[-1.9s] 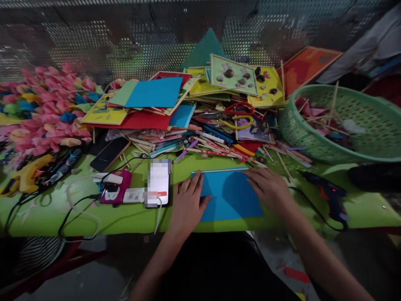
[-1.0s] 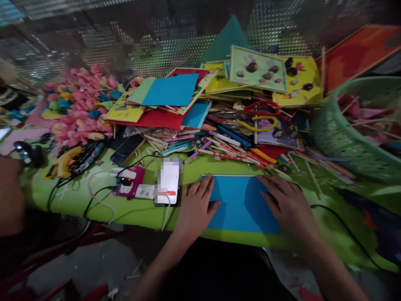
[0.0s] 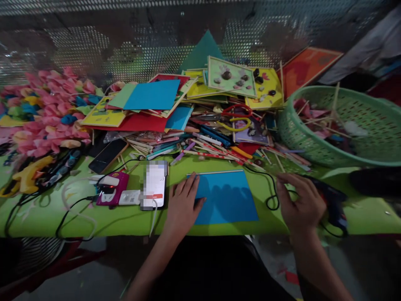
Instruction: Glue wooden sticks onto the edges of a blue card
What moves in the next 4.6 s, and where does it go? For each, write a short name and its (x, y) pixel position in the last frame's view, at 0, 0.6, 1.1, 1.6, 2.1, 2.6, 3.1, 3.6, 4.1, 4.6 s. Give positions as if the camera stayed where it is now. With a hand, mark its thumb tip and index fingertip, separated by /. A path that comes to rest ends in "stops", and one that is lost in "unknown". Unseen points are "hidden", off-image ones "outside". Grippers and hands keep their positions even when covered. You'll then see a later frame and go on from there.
thin wooden stick: (215, 172) (215, 171) (216, 177) (221, 206) (227, 206) stops
dark blue glue gun: (331, 197) (335, 196) (389, 205) (291, 190) (221, 180) (210, 178) (208, 178) (208, 178) (211, 178) (212, 178)
left hand: (202, 196)/(200, 177) (195, 181)/(196, 172) (195, 182)/(195, 184) (198, 204)/(201, 205) (201, 210)/(204, 207) stops
right hand: (279, 186)/(277, 173) (326, 202)/(345, 201) (371, 221)/(365, 211) unknown

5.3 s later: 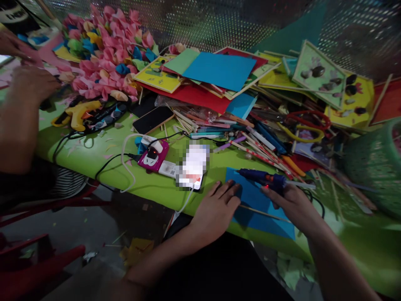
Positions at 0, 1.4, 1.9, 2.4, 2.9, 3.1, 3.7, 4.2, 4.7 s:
dark blue glue gun: (268, 180) (263, 178) (260, 178) (279, 184) (274, 183) (279, 184) (268, 184) (276, 185) (274, 184)
right hand: (261, 187)/(272, 201) (256, 186)/(262, 195) (255, 186)/(260, 194) (270, 192)/(285, 209) (266, 190)/(279, 206) (268, 190)/(280, 206) (267, 190)/(262, 191) (267, 191)/(274, 203) (265, 190)/(279, 207)

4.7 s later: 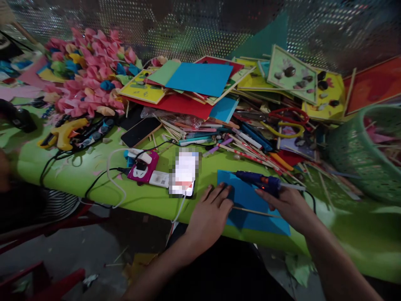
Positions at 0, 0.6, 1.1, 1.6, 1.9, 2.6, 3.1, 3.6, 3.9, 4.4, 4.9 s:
dark blue glue gun: (263, 182) (265, 182) (266, 182) (275, 185) (272, 184) (271, 183) (278, 185) (276, 184) (280, 185) (283, 186) (287, 187)
right hand: (256, 190)/(271, 205) (257, 191)/(271, 205) (258, 191)/(274, 207) (267, 194)/(285, 211) (264, 192)/(273, 204) (264, 192)/(282, 208) (271, 193)/(287, 210) (268, 192)/(285, 209) (272, 193)/(290, 212) (273, 194)/(293, 213) (277, 195)/(296, 216)

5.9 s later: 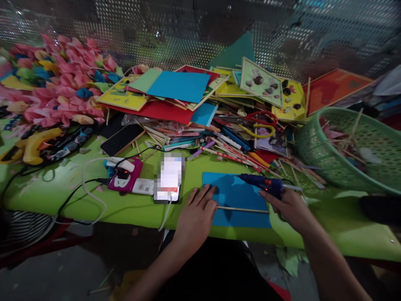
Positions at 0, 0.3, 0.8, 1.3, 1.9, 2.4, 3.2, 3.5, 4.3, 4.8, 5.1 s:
dark blue glue gun: (266, 183) (262, 184) (263, 183) (273, 185) (267, 184) (267, 185) (274, 185) (270, 184) (277, 186) (278, 186) (286, 187)
right hand: (258, 191)/(276, 209) (256, 191)/(273, 208) (256, 191)/(274, 209) (264, 193)/(277, 206) (260, 191)/(278, 208) (260, 191)/(279, 210) (266, 192)/(286, 212) (263, 192)/(284, 211) (268, 192)/(285, 211) (270, 192)/(288, 212) (276, 193)/(287, 211)

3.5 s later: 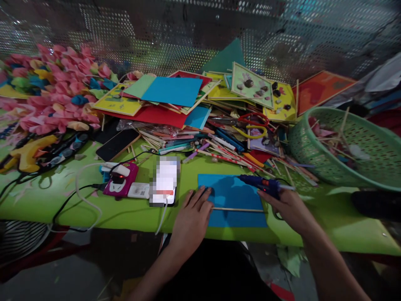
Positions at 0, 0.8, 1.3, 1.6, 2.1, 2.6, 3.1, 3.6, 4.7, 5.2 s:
dark blue glue gun: (264, 184) (270, 185) (272, 185) (279, 186) (271, 185) (280, 185) stops
right hand: (257, 192)/(279, 210) (262, 191)/(280, 210) (265, 192)/(282, 211) (271, 193)/(282, 209) (264, 192)/(281, 208) (272, 191)/(288, 208) (274, 192)/(290, 209) (275, 192)/(291, 210) (272, 193)/(287, 209) (274, 193)/(283, 205)

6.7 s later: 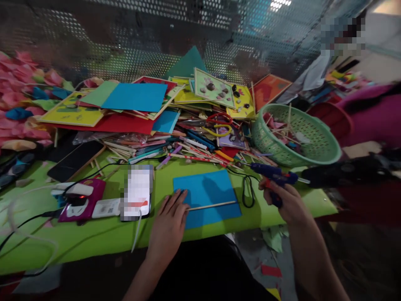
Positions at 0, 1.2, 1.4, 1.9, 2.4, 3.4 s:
thin wooden stick: (209, 207) (214, 193) (213, 194) (203, 189) (204, 189) (201, 181)
dark blue glue gun: (276, 176) (288, 185) (288, 185) (288, 185) (288, 185) hidden
left hand: (186, 210)/(190, 211) (192, 200)/(195, 200) (186, 205)/(190, 203) (181, 206)/(184, 203) (181, 207)/(185, 203) (191, 203)/(184, 183)
right hand: (269, 182)/(264, 187) (243, 194)/(238, 182) (240, 190)/(240, 180) (230, 213)/(228, 179) (225, 202)/(228, 174) (219, 175)/(213, 173)

